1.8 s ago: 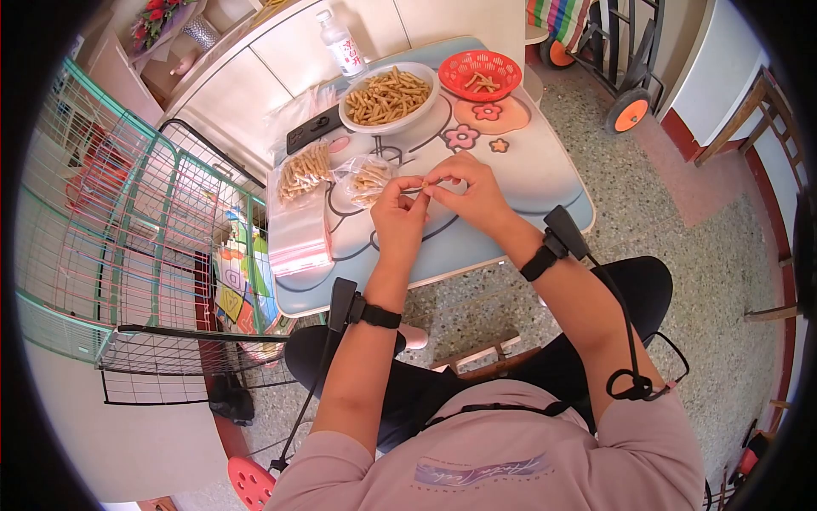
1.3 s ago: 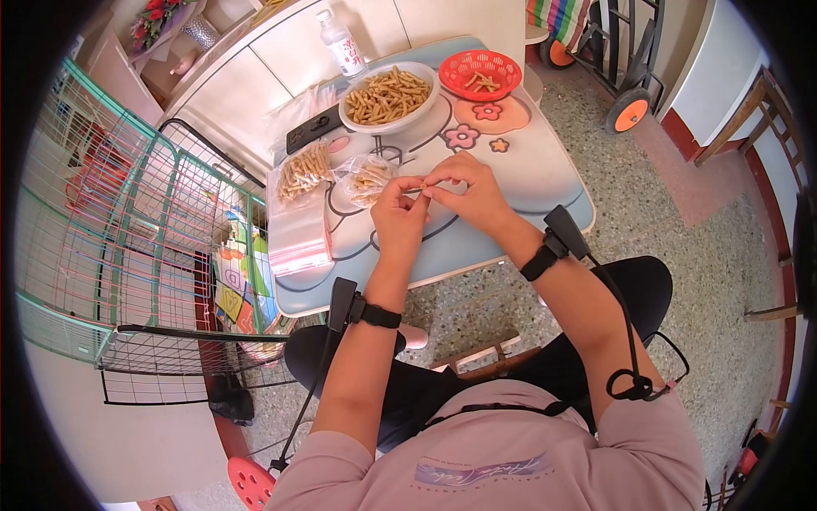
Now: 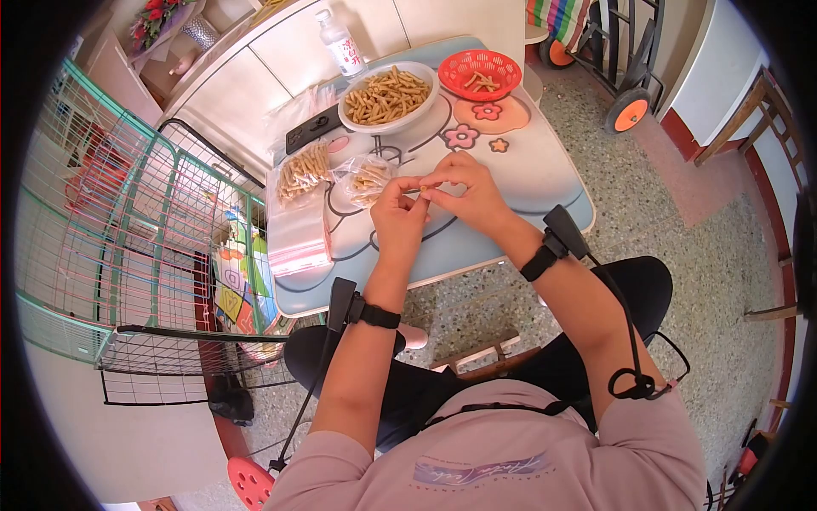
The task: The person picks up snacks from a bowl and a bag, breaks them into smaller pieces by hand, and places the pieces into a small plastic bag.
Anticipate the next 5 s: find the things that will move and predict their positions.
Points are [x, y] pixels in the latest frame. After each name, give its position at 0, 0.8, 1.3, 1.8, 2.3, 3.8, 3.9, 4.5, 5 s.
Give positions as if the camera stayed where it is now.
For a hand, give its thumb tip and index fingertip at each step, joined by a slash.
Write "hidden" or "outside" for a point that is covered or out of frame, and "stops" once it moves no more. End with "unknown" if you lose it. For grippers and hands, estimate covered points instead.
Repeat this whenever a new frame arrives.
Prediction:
left hand: [427, 190]/[422, 184] [430, 189]/[425, 179] [425, 191]/[417, 182] [425, 187]/[410, 173] [430, 192]/[404, 170] [432, 193]/[407, 173] [431, 192]/[405, 172] stops
right hand: [428, 196]/[424, 184] [434, 182]/[432, 171] [436, 178]/[435, 173] [440, 178]/[432, 168] [434, 188]/[429, 177] [431, 192]/[435, 184] [431, 192]/[435, 184] [429, 188]/[435, 179] [432, 182]/[436, 170]

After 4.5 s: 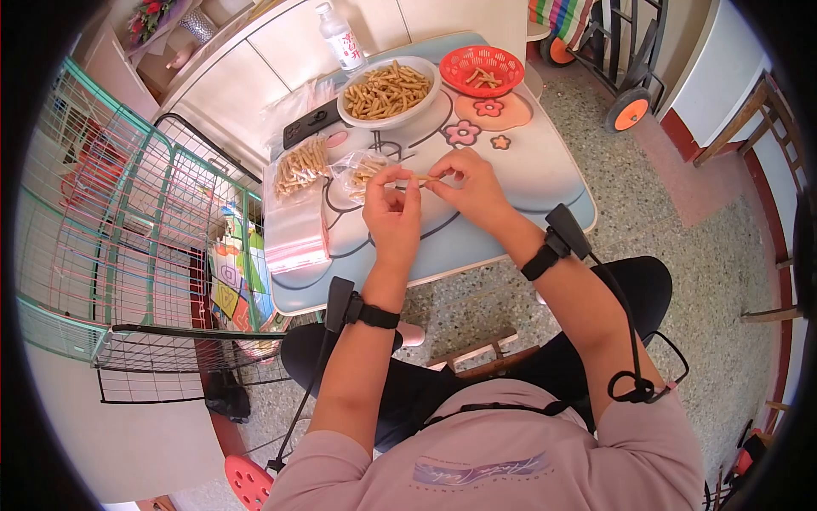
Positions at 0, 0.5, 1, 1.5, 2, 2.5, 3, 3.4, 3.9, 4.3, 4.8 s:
left hand: [415, 182]/[400, 168] [416, 184]/[401, 167] [429, 187]/[418, 169] [430, 188]/[427, 177] [335, 187]/[338, 179] [427, 163]/[431, 143] [410, 176]/[414, 152] [436, 188]/[438, 169] [420, 165]/[422, 151] [419, 165]/[422, 154] [415, 147]/[410, 125]
right hand: [430, 184]/[436, 176] [433, 179]/[438, 167] [435, 178]/[439, 151] [438, 176]/[438, 161] [440, 162]/[439, 147] [428, 165]/[425, 160] [419, 95]/[417, 89] [409, 93]/[405, 91] [414, 89]/[413, 87] [408, 94]/[408, 92] [420, 134]/[417, 124]

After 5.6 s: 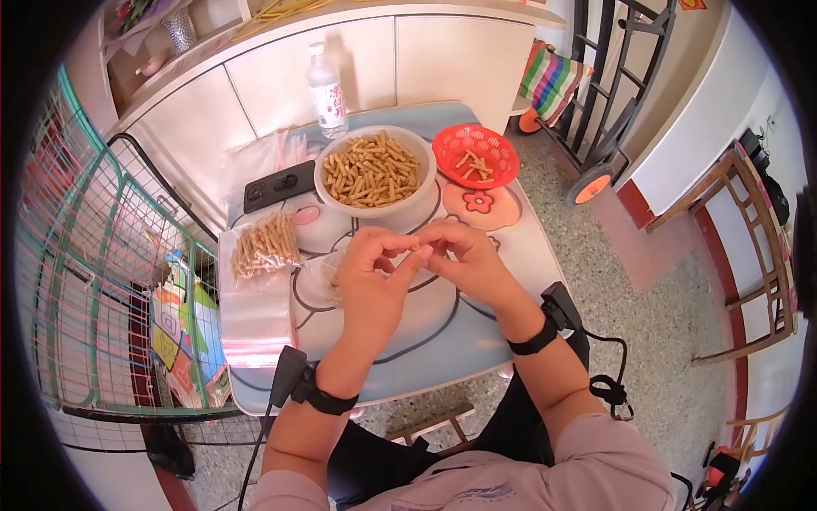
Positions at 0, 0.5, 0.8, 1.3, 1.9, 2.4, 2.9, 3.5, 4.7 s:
left hand: [425, 252]/[414, 244] [430, 258]/[411, 253] [425, 255]/[407, 254] [416, 252]/[399, 244] [407, 267]/[407, 248] [409, 257]/[401, 242] [406, 255]/[398, 240] [407, 254]/[403, 243] [413, 257]/[405, 245]
right hand: [420, 257]/[413, 243] [420, 263]/[414, 249] [419, 263]/[409, 249] [425, 251]/[420, 236] [416, 268]/[425, 253] [429, 248]/[425, 235] [429, 245]/[423, 229] [428, 246]/[427, 229] [432, 243]/[435, 245]

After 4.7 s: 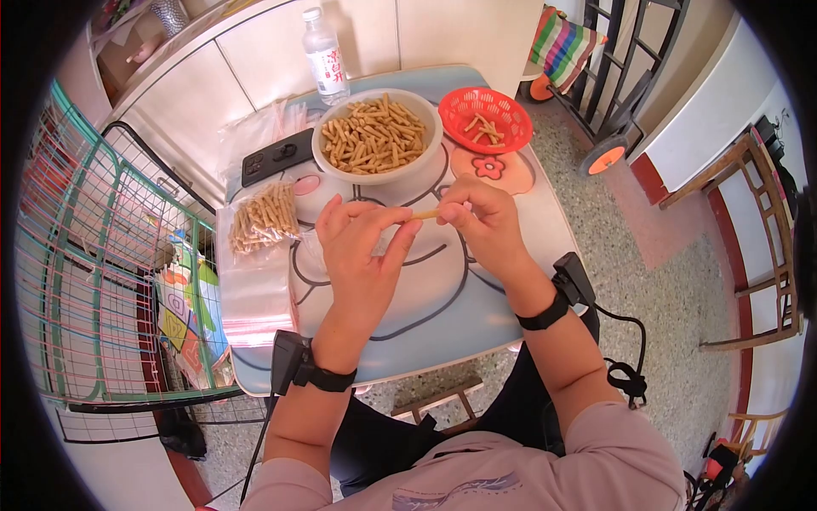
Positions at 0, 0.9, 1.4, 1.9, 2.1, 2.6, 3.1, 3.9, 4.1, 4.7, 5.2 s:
left hand: [416, 226]/[407, 213] [421, 227]/[407, 218] [419, 233]/[410, 225] [425, 235]/[418, 224] [421, 244]/[421, 228] [427, 245]/[417, 231] [477, 329]/[463, 312] [464, 321]/[453, 304] [465, 313]/[455, 294] stops
right hand: [437, 211]/[441, 213] [430, 220]/[425, 207] [420, 235]/[407, 220] [429, 225]/[444, 222] [416, 245]/[444, 232] [419, 235]/[432, 219] [410, 194]/[417, 171] [334, 223]/[338, 212] [410, 173]/[413, 163] [409, 135]/[406, 117] [363, 129]/[354, 125]

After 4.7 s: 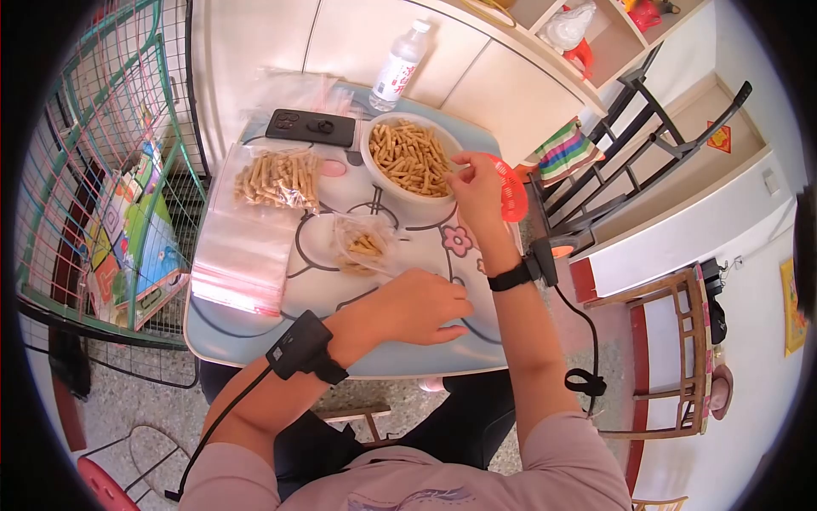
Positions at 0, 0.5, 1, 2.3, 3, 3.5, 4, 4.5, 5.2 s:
tan snack stick: hidden hidden [427, 150] [445, 240] [453, 244] [452, 239] [458, 240] stops
left hand: [462, 330]/[458, 315] [459, 330]/[454, 313] [464, 310]/[456, 297] [440, 249]/[441, 236] [453, 249]/[452, 238] [446, 241]/[443, 233] [447, 234]/[440, 248] [442, 228]/[438, 251] [447, 236]/[441, 253]
right hand: [450, 175]/[456, 160] [415, 150]/[408, 141] [433, 151]/[435, 145] [437, 248]/[442, 230] [446, 250]/[445, 241] [447, 251]/[452, 235] [462, 242]/[465, 232] [469, 241]/[466, 231] [472, 241]/[471, 230]

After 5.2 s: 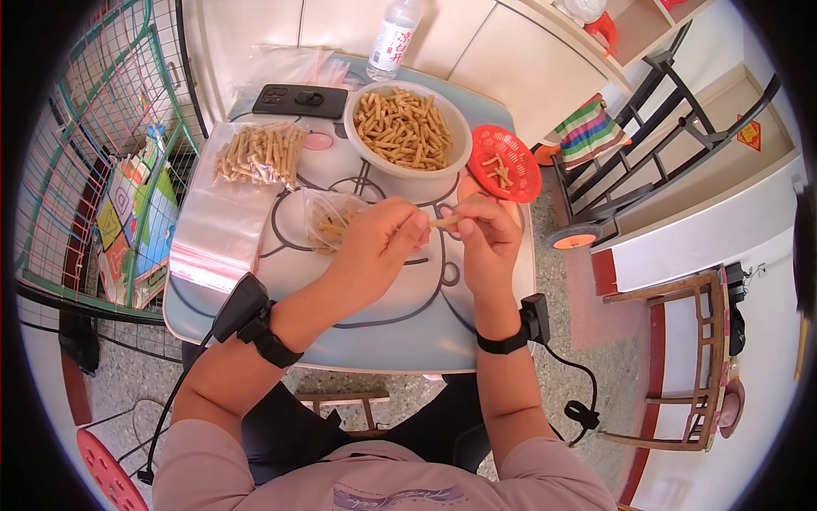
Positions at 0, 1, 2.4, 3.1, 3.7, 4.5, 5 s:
left hand: [422, 214]/[419, 235] [425, 225]/[430, 219] [426, 231]/[426, 219] [417, 211]/[420, 204] [420, 215]/[414, 232] [446, 366]/[430, 333] [446, 359]/[434, 328]
right hand: [457, 222]/[456, 208] [442, 230]/[451, 211] [431, 234]/[437, 220] [428, 243]/[425, 233] [445, 225]/[445, 227] [338, 228]/[331, 218] [334, 211]/[327, 201]

